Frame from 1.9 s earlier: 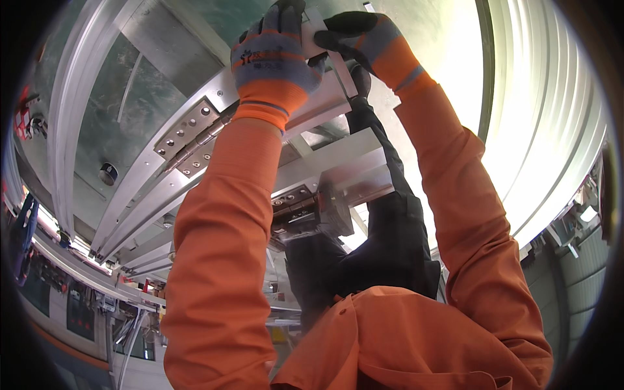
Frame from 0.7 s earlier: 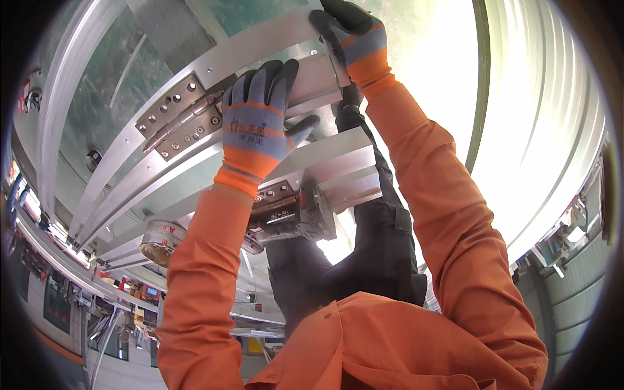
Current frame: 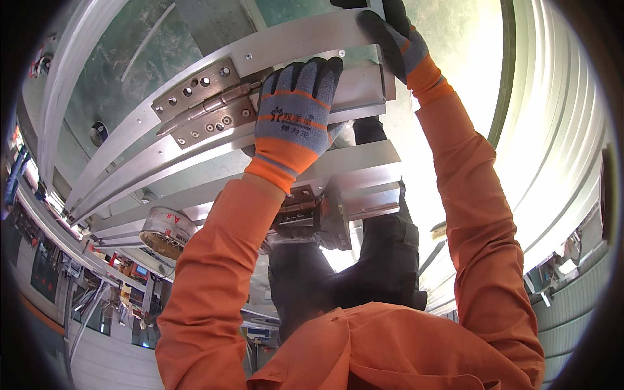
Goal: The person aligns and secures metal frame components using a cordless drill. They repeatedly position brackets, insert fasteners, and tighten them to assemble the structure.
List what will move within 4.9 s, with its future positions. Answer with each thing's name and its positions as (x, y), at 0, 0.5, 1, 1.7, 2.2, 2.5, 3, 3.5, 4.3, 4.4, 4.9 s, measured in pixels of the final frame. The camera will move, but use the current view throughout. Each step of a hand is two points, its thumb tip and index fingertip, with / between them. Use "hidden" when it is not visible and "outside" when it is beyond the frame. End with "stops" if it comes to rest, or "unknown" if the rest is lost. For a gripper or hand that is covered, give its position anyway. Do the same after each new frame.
short aluminium angle piece: (386, 68) (385, 69) (384, 69) (384, 65) (383, 66) (381, 67) (384, 71) (378, 46) (380, 43) (379, 46) (399, 80)
left hand: (340, 114)/(338, 63) (334, 115)/(337, 65) (332, 119)/(338, 63) (323, 53)/(309, 14) (328, 51)/(326, 11) (329, 50)/(332, 14) (328, 49)/(333, 14) (329, 56)/(334, 13) (325, 56)/(328, 15) (325, 56)/(327, 15) (333, 54)/(335, 11)
right hand: (371, 25)/(365, 1) (354, 20)/outside (356, 18)/outside (377, 7)/outside (379, 6)/outside (381, 6)/outside (376, 9)/outside (385, 17)/outside (346, 48)/outside (348, 42)/outside (378, 82)/(379, 36)

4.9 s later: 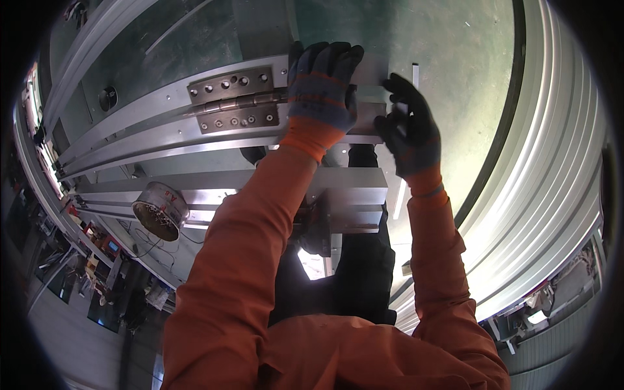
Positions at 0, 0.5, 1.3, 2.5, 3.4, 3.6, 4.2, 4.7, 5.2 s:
short aluminium angle piece: (400, 119) (345, 116) (368, 113) (351, 120) stops
black cordless drill: (312, 226) (312, 226) (312, 226) (322, 189) (392, 4) (390, 15) (394, 16) (407, 13) (407, 17)
left hand: (351, 87)/(362, 51) (278, 174)/(275, 136) (215, 234)/(203, 216) (167, 215)/(159, 204) (284, 248)/(279, 243) (286, 247)/(281, 241) (284, 245)/(282, 237) stops
right hand: (383, 117)/(392, 80) (335, 118)/(341, 86) (357, 120)/(371, 87) (291, 226)/(281, 185) outside/(308, 0) (287, 10)/(311, 10) (291, 5)/(315, 7) outside outside/(321, 4)

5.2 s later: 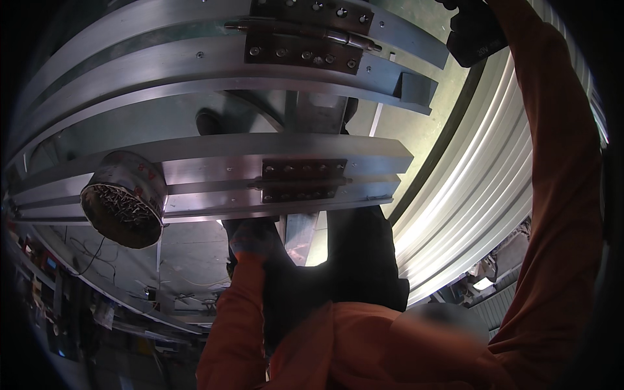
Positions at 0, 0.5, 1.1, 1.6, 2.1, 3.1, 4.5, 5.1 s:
black cordless drill: (474, 29) (473, 32) (474, 35) (473, 32) (472, 31) (435, 165) (414, 151) (398, 85)
small metal screw: hidden hidden hidden hidden hidden (350, 113) hidden (324, 17)
left hand: (264, 228)/(258, 227) (264, 228)/(257, 220) (263, 229)/(258, 223) (263, 229)/(258, 221) (264, 230)/(258, 223) (317, 164)/(310, 100) (328, 75)/(328, 36) (325, 75)/(331, 47)
right hand: outside outside outside outside outside (411, 214)/(410, 182) (386, 174)/(386, 139) (379, 132)/(368, 88)

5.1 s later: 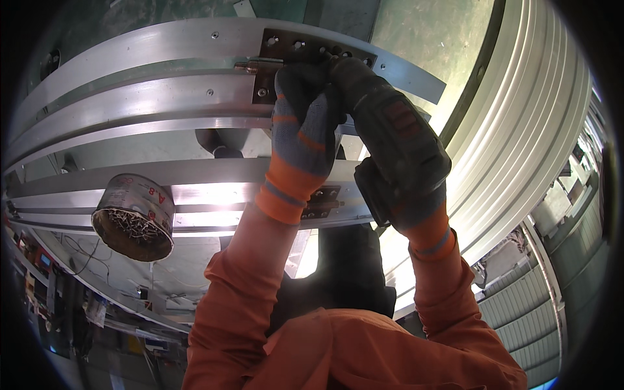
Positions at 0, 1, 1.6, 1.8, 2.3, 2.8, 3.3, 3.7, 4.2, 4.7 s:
black cordless drill: (392, 132) (392, 118) (388, 115) (390, 112) (386, 123) (390, 125) (400, 121) (403, 115) (384, 116) (387, 116)
left hand: (326, 114)/(333, 89) (271, 42)/(256, 30) (286, 43)/(271, 25) (284, 44)/(270, 27) (287, 45)/(264, 28) (282, 45)/(259, 29) (276, 45)/(260, 28) (275, 47)/(263, 29) (281, 50)/(265, 29) (275, 53)/(270, 29)
right hand: (371, 171)/(365, 133) (389, 139)/(366, 90) (384, 146)/(381, 119) (385, 145)/(382, 118) (375, 148)/(380, 125) (380, 153)/(379, 125) (384, 150)/(375, 106) (380, 143)/(377, 87) (374, 138)/(369, 96) (367, 136)/(355, 79)

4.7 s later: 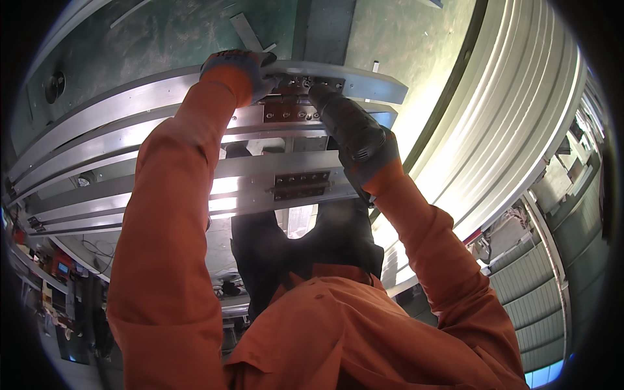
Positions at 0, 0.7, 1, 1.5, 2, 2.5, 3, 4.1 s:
black cordless drill: (351, 127) (349, 152) (360, 164) (368, 214) (370, 228) (354, 188) (360, 139) (329, 115)
small metal screw: (307, 84) (314, 93) (318, 107) (334, 162) (338, 185) (325, 134) (316, 83) hidden
left hand: (274, 79)/(267, 56) (270, 87)/(266, 60) (274, 89)/(272, 59) (262, 91)/(272, 60) (277, 90)/(273, 61) (270, 90)/(277, 58) (277, 84)/(273, 59) (380, 166)/(371, 151)
right hand: (339, 140)/(328, 105) (339, 161)/(335, 134) (345, 169)/(342, 152) (341, 192)/(339, 187) (334, 200)/(334, 195) (330, 174)/(332, 162) (346, 156)/(343, 120) (336, 127)/(326, 112)

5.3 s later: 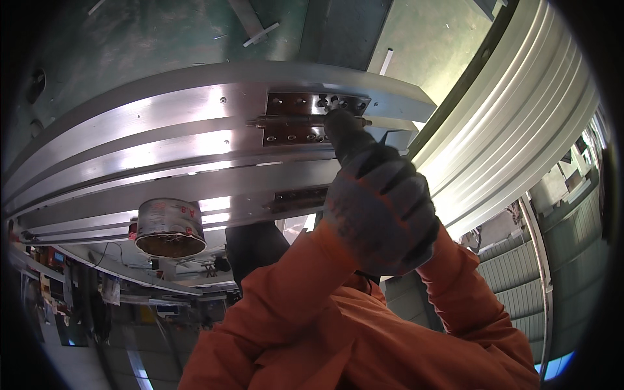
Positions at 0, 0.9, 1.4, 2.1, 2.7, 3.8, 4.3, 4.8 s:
black cordless drill: (359, 156) (359, 138) (361, 129) (397, 146) (369, 227) (398, 138) (385, 133) (398, 116)
left hand: (345, 130)/(329, 168) (403, 131)/(376, 113) (417, 150)/(412, 115) (263, 237)/(257, 227) (274, 227)/(275, 218) (266, 104)/(281, 61) (273, 113)/(287, 65) (267, 109)/(274, 59)
right hand: (377, 194)/(358, 180) (389, 183)/(371, 173) (378, 177)/(370, 166) (376, 178)/(369, 145) (357, 240)/(361, 222) (391, 140)/(385, 130) (374, 153)/(361, 129) (386, 143)/(390, 129)

